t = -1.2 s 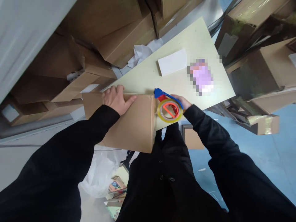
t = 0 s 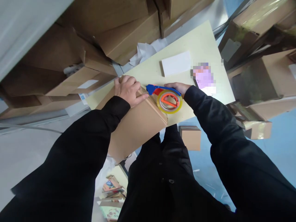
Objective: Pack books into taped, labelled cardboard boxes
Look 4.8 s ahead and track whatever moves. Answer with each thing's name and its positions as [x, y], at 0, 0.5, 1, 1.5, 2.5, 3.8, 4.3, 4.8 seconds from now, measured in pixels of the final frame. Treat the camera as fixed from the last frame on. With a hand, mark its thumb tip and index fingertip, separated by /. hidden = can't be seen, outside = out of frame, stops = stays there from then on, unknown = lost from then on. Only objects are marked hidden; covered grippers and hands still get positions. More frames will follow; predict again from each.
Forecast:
brown cardboard box: [130, 120] [131, 120] [127, 111] [127, 110] [111, 105] [125, 110] [124, 111] [124, 113]
blue and orange tape dispenser: [166, 99] [177, 127] [169, 90] [176, 125] [164, 107] [181, 119] [186, 98] [182, 115]
left hand: [146, 97]/[141, 91] [144, 91]/[137, 88] [147, 90]/[137, 67] [149, 92]/[141, 73] [134, 130]/[125, 92] [149, 104]/[141, 88] stops
right hand: [165, 84]/[163, 90] [180, 117]/[176, 120] [173, 76]/[167, 84] [177, 112]/[172, 114] [166, 97]/[160, 102] [181, 105]/[180, 97] [171, 70]/[171, 77] [163, 88]/[167, 91]

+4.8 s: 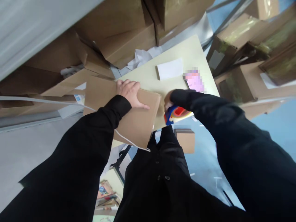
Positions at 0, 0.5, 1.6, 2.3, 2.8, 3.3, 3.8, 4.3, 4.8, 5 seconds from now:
brown cardboard box: [123, 112] [119, 111] [121, 123] [127, 122] [126, 115] [125, 119] [121, 117] [115, 114] [109, 114] [106, 115]
blue and orange tape dispenser: [177, 115] [185, 106] [173, 106] hidden hidden hidden hidden hidden hidden hidden
left hand: [148, 106]/[141, 89] [151, 108]/[140, 77] [140, 125]/[126, 98] [121, 127]/[93, 128] [115, 129]/[95, 127] [123, 147]/[111, 133] [111, 140]/[104, 132] [90, 128]/[76, 119] [106, 129]/[105, 119] [119, 126]/[115, 115]
right hand: [160, 89]/[164, 92] [189, 109]/[191, 109] [182, 126]/[179, 108] unknown

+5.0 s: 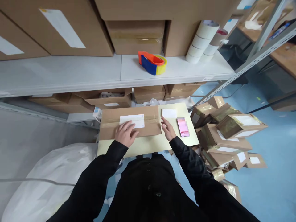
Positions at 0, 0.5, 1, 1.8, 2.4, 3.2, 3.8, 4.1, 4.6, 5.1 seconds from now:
white shipping label: [169, 113] [169, 113] [170, 112] [173, 105] [164, 99] [163, 104] [158, 104] [155, 109] [125, 123] [115, 144]
stack of white labels: [169, 114] [169, 114] [169, 114] [172, 112] [175, 110] [173, 112] [170, 115] stops
left hand: [136, 131]/[134, 125] [167, 112]/[165, 109] [170, 107]/[167, 105] [172, 110]/[174, 99] [167, 102]/[166, 91] [168, 97]/[165, 100] [159, 95]/[158, 98] [148, 109]/[147, 107] [111, 145]/[117, 140] [91, 168]/[98, 169]
right hand: [162, 125]/[162, 117] [170, 119]/[168, 115] [171, 117]/[171, 118] [171, 108]/[169, 105] [175, 104]/[173, 106] [173, 103]/[171, 105] [171, 99]/[166, 97] [166, 104]/[164, 100] [125, 150]/[113, 149] [112, 169]/[98, 171]

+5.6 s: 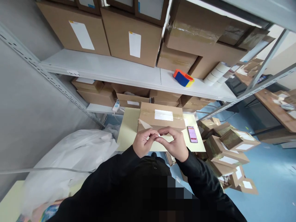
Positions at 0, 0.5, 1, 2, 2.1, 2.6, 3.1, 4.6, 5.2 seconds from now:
white shipping label: [148, 128] [148, 123] [173, 120] [160, 125] [162, 122] [166, 131] [162, 115] stops
left hand: [158, 135]/[158, 138] [147, 132]/[148, 135] [122, 105]/[123, 106] [161, 133]/[161, 125] [156, 128]/[156, 123] [157, 128]/[154, 129] [154, 112]/[148, 106] [152, 125]/[150, 115] [141, 113]/[136, 111]
right hand: [157, 140]/[158, 135] [161, 132]/[161, 134] [184, 131]/[184, 133] [168, 132]/[162, 127] [172, 133]/[170, 124] [178, 130]/[177, 133] [171, 115]/[171, 118] [165, 124]/[171, 117] unknown

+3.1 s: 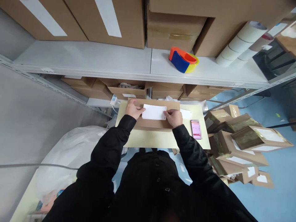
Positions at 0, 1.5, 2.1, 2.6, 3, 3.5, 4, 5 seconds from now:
brown cardboard box: [154, 115] [152, 118] [151, 116] [180, 124] [287, 184] outside outside hidden
white shipping label: [154, 112] [155, 113] [155, 111] [190, 124] outside hidden hidden hidden
left hand: [144, 109]/[137, 101] [142, 125]/[140, 113] [129, 111]/[127, 108] unknown
right hand: [165, 112]/[166, 114] [157, 124]/[165, 113] unknown

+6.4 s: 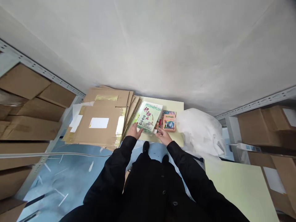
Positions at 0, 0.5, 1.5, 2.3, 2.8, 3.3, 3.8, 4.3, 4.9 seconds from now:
green paperback book: [148, 117] [150, 118] [177, 135] outside outside outside outside outside outside
left hand: [142, 129]/[139, 123] [143, 125]/[139, 121] [160, 140]/[164, 129] outside outside outside outside outside outside/[265, 211]
right hand: [155, 135]/[156, 128] [152, 127]/[155, 123] [193, 149]/[194, 145] outside outside unknown

